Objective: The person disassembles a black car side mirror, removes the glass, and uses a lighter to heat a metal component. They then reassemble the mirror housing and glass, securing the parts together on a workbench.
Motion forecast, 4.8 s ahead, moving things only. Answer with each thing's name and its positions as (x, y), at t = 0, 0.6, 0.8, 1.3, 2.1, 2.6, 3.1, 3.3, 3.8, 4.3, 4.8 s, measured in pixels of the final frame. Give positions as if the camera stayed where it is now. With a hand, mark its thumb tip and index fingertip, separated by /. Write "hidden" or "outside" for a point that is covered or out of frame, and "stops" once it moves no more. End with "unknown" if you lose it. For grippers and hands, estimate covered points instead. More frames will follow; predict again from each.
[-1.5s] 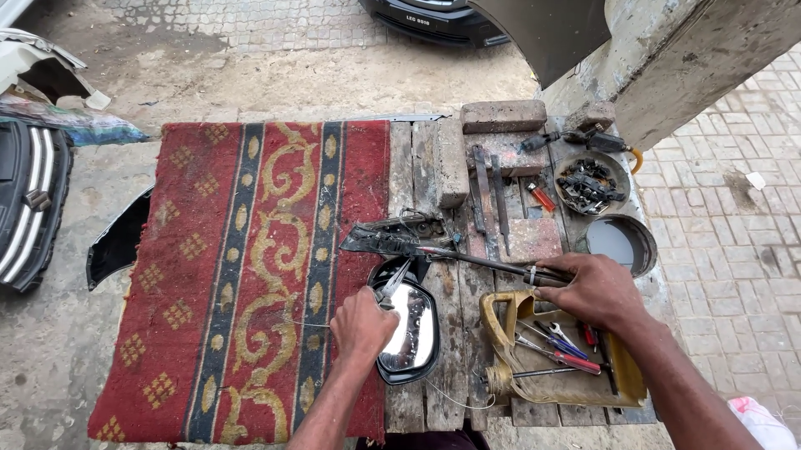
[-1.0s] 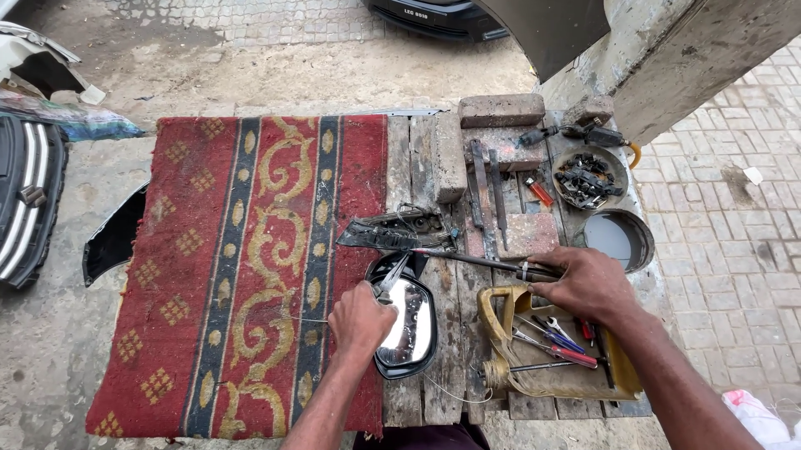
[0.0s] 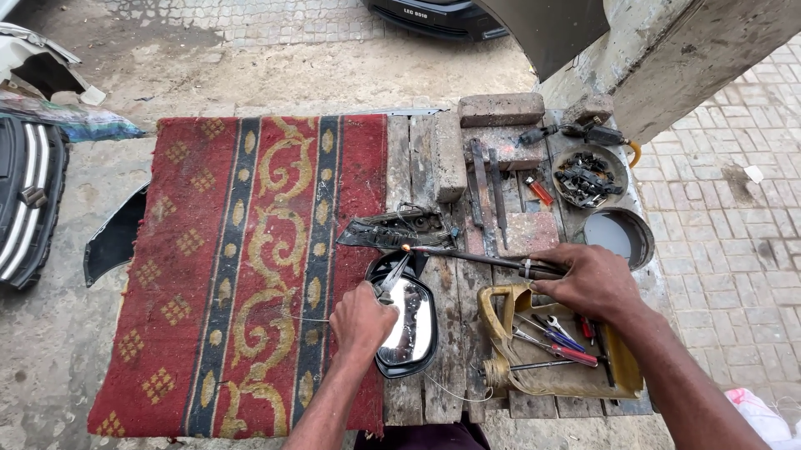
red-handled pliers: (389, 280) (390, 280) (390, 281) (388, 281) (388, 282) (389, 283) (388, 285) (387, 285) (426, 283) (478, 262) (501, 249)
wooden-handled soldering iron: (506, 262) (504, 261) (502, 261) (508, 254) (505, 262) (503, 266) (512, 263) (509, 266) (547, 221) (521, 211) (520, 209)
left hand: (382, 309)/(376, 307) (383, 310)/(376, 304) (382, 309)/(376, 305) (385, 312)/(374, 307) (382, 314)/(375, 309) (382, 316)/(376, 310) (383, 313)/(376, 311) (383, 312)/(375, 309) (434, 310)/(424, 309) (474, 288)/(452, 275) (492, 283)/(471, 266)
right hand: (535, 285)/(533, 252) (535, 281)/(526, 250) (531, 280)/(522, 250) (538, 279)/(531, 251) (536, 287)/(531, 256) (529, 288)/(528, 259) (541, 283)/(539, 252) (534, 284)/(534, 254) (547, 260)/(568, 245) (534, 245)/(543, 234) (613, 256)/(614, 251)

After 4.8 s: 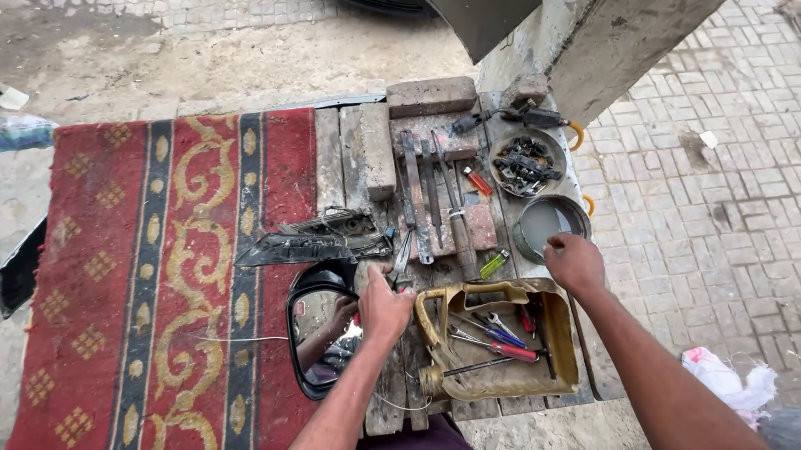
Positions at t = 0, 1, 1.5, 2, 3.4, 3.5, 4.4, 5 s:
red-handled pliers: (399, 266) (381, 271) (261, 294) (261, 294) (261, 294) (261, 294) hidden hidden
left hand: (413, 293)/(394, 274) (381, 277)/(378, 250) (288, 309)/(272, 300) (296, 316)/(296, 313) (292, 311)/(297, 314) (291, 311)/(295, 313) (291, 313)/(294, 311) (290, 314)/(287, 309)
right hand: (548, 248)/(550, 241) (539, 233)/(541, 228) (338, 265)/(337, 255) (322, 265)/(315, 254) (305, 260)/(304, 250) (309, 259)/(309, 251) (307, 260)/(309, 252) (317, 261)/(317, 254)

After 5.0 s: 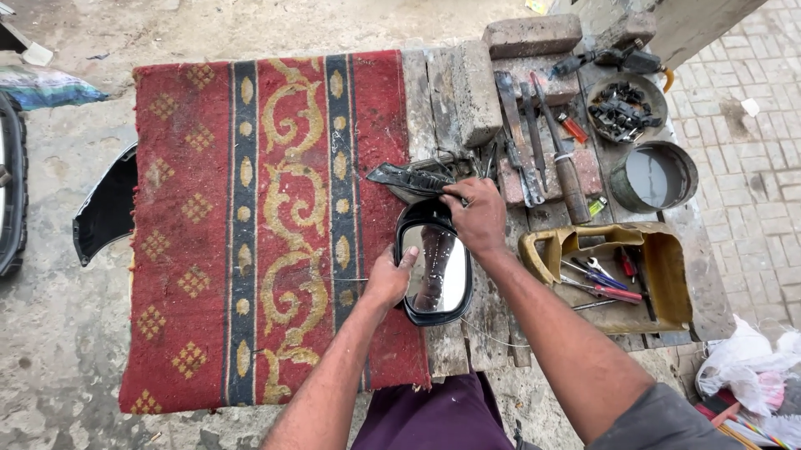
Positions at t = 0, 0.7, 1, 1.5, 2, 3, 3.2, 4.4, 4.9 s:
black car side mirror: (432, 247) (433, 249) (434, 248) (436, 249) (435, 248) (436, 248) (436, 248) (439, 249) (448, 214)
left hand: (415, 251)/(399, 250) (413, 255)/(404, 252) (416, 254)/(403, 250) (420, 253)/(403, 248) (419, 252)/(400, 246) (421, 250)/(403, 244) (421, 251)/(404, 246) (435, 254)/(411, 243) (440, 236)/(412, 198)
right hand: (444, 198)/(445, 191) (445, 197)/(445, 188) (442, 196)/(440, 192) (442, 201)/(440, 191) (447, 205)/(445, 192) (448, 196)/(448, 192) (449, 198)/(448, 191) (453, 200)/(451, 192) (463, 213)/(452, 234)

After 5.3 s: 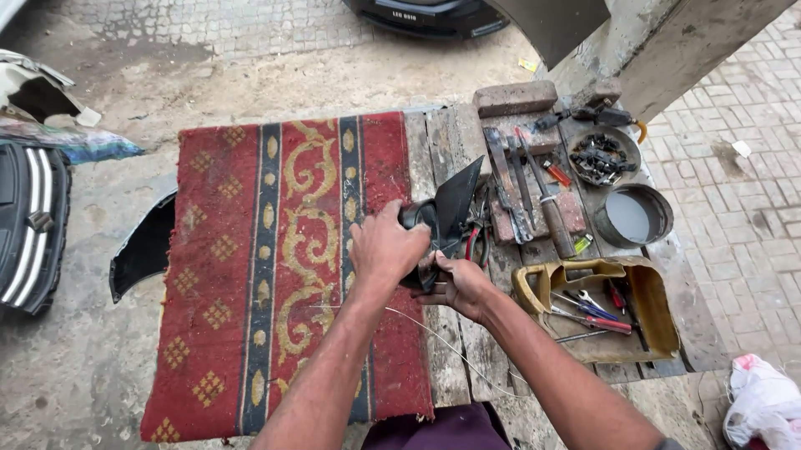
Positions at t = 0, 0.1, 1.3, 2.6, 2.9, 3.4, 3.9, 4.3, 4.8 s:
black car side mirror: (434, 230) (433, 234) (451, 232) (424, 228) (430, 227) (421, 229) (434, 226) (437, 225) (428, 232)
red-handled pliers: (476, 235) (476, 235) (474, 253) (479, 237) stops
wooden-handled soldering iron: (544, 193) (544, 193) (544, 193) (548, 191) (549, 191) (546, 184) (557, 203) stops
left hand: (423, 231)/(402, 209) (419, 228)/(398, 207) (435, 222)/(425, 199) (399, 224)/(388, 209) (403, 222)/(391, 205) (394, 225)/(382, 209) (410, 219)/(396, 201) (412, 220)/(399, 200) (401, 227)/(390, 208)
right hand: (436, 253)/(421, 267) (434, 255)/(418, 272) (468, 249)/(475, 245) (557, 233)/(550, 230) (505, 248)/(499, 241) (539, 221)/(554, 205) (559, 241)/(569, 232) (564, 235)/(570, 220) (503, 250)/(496, 245)

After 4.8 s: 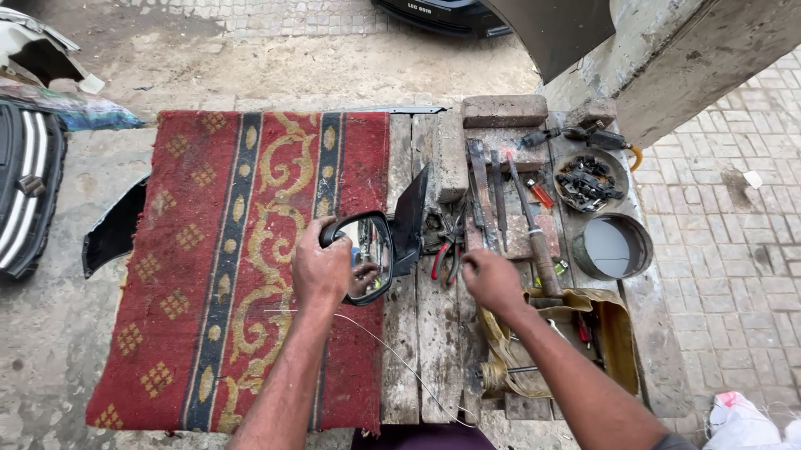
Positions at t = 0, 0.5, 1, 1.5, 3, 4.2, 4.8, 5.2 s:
black car side mirror: (374, 249) (366, 250) (369, 249) (401, 242) (372, 256) (369, 252) (373, 246) (372, 241)
red-handled pliers: (447, 254) (448, 255) (447, 270) stops
wooden-handled soldering iron: (532, 226) (532, 226) (532, 226) (532, 225) (490, 290) (489, 281) (529, 226) (524, 221)
left hand: (343, 242)/(338, 220) (336, 240)/(330, 220) (342, 242)/(339, 223) (385, 242)/(368, 217) (341, 249)/(335, 226) (346, 246)/(336, 224) (345, 243)/(337, 223) (343, 235)/(338, 220)
right hand: (467, 270)/(461, 263) (425, 277)/(433, 263) (435, 294)/(437, 271) (533, 277)/(552, 264) (508, 324)/(513, 297) (489, 316)/(509, 293) (522, 250)/(540, 250) (518, 249)/(532, 248)

